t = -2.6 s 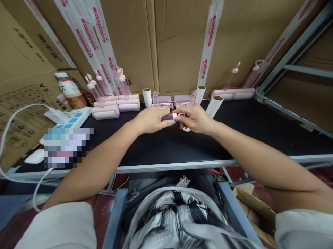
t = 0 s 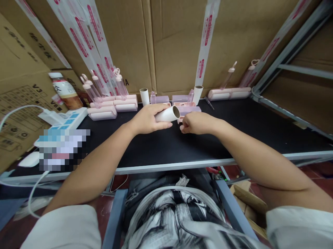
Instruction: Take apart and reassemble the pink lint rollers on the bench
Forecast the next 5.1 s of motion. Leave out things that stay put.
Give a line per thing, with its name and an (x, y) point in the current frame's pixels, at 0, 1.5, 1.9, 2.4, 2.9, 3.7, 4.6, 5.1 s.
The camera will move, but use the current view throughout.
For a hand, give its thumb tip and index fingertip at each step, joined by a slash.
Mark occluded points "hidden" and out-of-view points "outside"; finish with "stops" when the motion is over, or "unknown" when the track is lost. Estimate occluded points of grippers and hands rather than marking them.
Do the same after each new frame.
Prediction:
white adhesive paper roll: (167, 115) (167, 117) (168, 118) (166, 115) (166, 116) (169, 113) (155, 105) (162, 105)
pink round end cap: (183, 128) (180, 124) (180, 110) (176, 111) (175, 113) (177, 109) (149, 93) hidden
pink round end cap: (195, 127) (195, 127) (195, 127) (195, 127) (195, 127) (195, 127) (182, 116) (174, 109)
left hand: (171, 126)/(172, 110) (172, 129)/(172, 114) (173, 129)/(173, 116) (172, 127)/(172, 113) (172, 128)/(172, 114) (173, 123)/(172, 105) (157, 93)/(150, 95) (158, 89)/(158, 99)
right hand: (183, 131)/(189, 132) (181, 128)/(183, 128) (181, 117)/(187, 117) (177, 120)/(180, 118) (176, 120)/(176, 116) (180, 114)/(182, 114) (185, 132)/(188, 133) (174, 117)/(175, 114)

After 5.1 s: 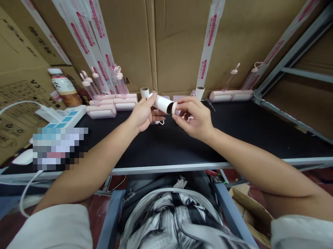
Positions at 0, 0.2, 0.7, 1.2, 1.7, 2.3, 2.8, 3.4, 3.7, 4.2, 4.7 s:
white adhesive paper roll: (163, 104) (164, 104) (164, 105) (164, 105) (163, 108) (170, 118) (173, 123) (171, 123) (167, 114) (168, 114) (173, 119)
pink round end cap: hidden hidden hidden (158, 90) (167, 98) (176, 107) (179, 113) (178, 113) hidden hidden hidden
pink roller frame: (188, 119) (188, 119) (188, 119) (188, 119) (183, 119) (199, 129) (186, 124) (180, 125) (180, 120) (179, 119) (182, 121)
left hand: (159, 87)/(159, 98) (160, 89)/(162, 99) (160, 90)/(163, 99) (167, 97)/(162, 88) (169, 105)/(162, 93) (175, 123)/(177, 107) (178, 126)/(179, 110) (177, 126)/(179, 110) (173, 109)/(168, 102) (173, 108)/(169, 101) (179, 121)/(175, 103)
right hand: (174, 117)/(176, 114) (175, 115)/(174, 115) (175, 116)/(172, 109) (170, 123)/(170, 98) (186, 119)/(180, 117) (186, 117)/(187, 117) (183, 109)/(175, 105) (179, 110)/(172, 106) (179, 105)/(175, 103) (176, 102)/(177, 107) (179, 105)/(176, 107)

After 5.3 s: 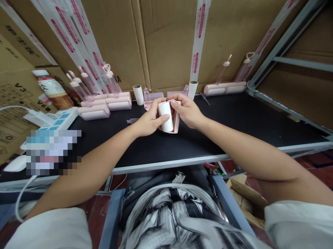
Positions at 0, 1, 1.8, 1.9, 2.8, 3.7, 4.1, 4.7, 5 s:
translucent purple handle tube: (133, 121) (133, 121) (142, 120) (143, 121) (157, 110) (159, 109) (160, 110) (162, 116) (174, 112)
pink heart-loop handle cap: hidden hidden (152, 120) (152, 121) hidden hidden hidden hidden (180, 127)
white adhesive paper roll: (166, 116) (169, 118) (137, 94) (140, 95) (132, 98) (136, 99) (138, 100) (149, 107) (168, 77)
pink roller frame: (176, 119) (178, 122) (147, 93) (149, 96) (141, 101) (144, 103) (146, 104) (156, 112) (170, 90)
left hand: (172, 116)/(167, 102) (173, 120)/(172, 98) (140, 84)/(141, 81) (145, 89)/(144, 83) (141, 99)/(139, 86) (147, 100)/(142, 86) (149, 103)/(143, 86) (160, 110)/(153, 95) (139, 85)/(152, 92)
right hand: (168, 100)/(168, 101) (173, 95)/(176, 100) (155, 129)/(149, 124) (156, 132)/(151, 128) (168, 114)/(165, 113) (168, 110)/(160, 107) (169, 111)/(161, 109) (164, 119)/(163, 120) (170, 102)/(171, 105)

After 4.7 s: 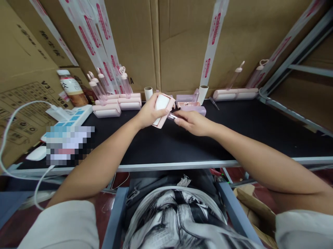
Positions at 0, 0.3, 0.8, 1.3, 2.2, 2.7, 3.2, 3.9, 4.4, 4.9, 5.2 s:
translucent purple handle tube: (174, 117) (187, 114) (177, 109) (174, 105) (170, 107) (170, 109) (163, 101) (129, 95) (124, 94) stops
pink heart-loop handle cap: hidden (191, 128) (175, 125) (165, 124) hidden hidden (149, 103) (125, 80) (120, 80) stops
white adhesive paper roll: (161, 108) (183, 80) (184, 81) (188, 77) (188, 99) (189, 101) (187, 102) hidden hidden hidden hidden
pink roller frame: (166, 113) (185, 92) (182, 94) (183, 88) (181, 103) (182, 105) (183, 102) (134, 106) (131, 106) stops
translucent purple roller cover: (195, 110) (193, 112) (191, 113) (189, 115) (200, 95) (194, 99) (192, 103) (134, 112) (130, 111) stops
left hand: (172, 112)/(165, 96) (155, 86)/(164, 94) (184, 115)/(176, 112) (179, 111)/(171, 109) (166, 111)/(165, 114) (167, 113)/(165, 115) (156, 98)/(156, 96) (133, 80)/(125, 82) (128, 80)/(121, 80) (149, 88)/(143, 82) (158, 103)/(155, 93)
right hand: (174, 120)/(173, 121) (183, 104)/(182, 107) (182, 110)/(176, 103) (188, 120)/(183, 107) (194, 90)/(194, 86) (190, 95)/(190, 88) (186, 99)/(184, 93) (173, 132)/(166, 121) (173, 133)/(166, 124) (175, 129)/(169, 123) (171, 121)/(165, 113)

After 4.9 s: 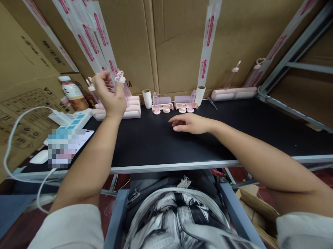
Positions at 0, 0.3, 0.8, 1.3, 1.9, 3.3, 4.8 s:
translucent purple handle tube: (156, 100) (156, 100) (157, 95) (158, 114) (160, 106) (163, 106) (165, 105)
pink heart-loop handle cap: hidden hidden hidden (167, 109) (178, 92) (172, 105) (172, 104)
pink round end cap: (157, 111) (157, 111) (157, 111) (151, 122) stops
left hand: (146, 91)/(140, 85) (156, 106)/(153, 96) (161, 98)/(152, 89) (160, 103)/(159, 99) (160, 113)/(160, 106) (164, 107)/(162, 111) (164, 107)/(163, 110)
right hand: (173, 130)/(167, 124) (169, 122)/(164, 114) (166, 113)/(163, 111) (167, 114)/(165, 116) (179, 94)/(176, 95) (168, 104)/(170, 106) (166, 99)/(172, 106)

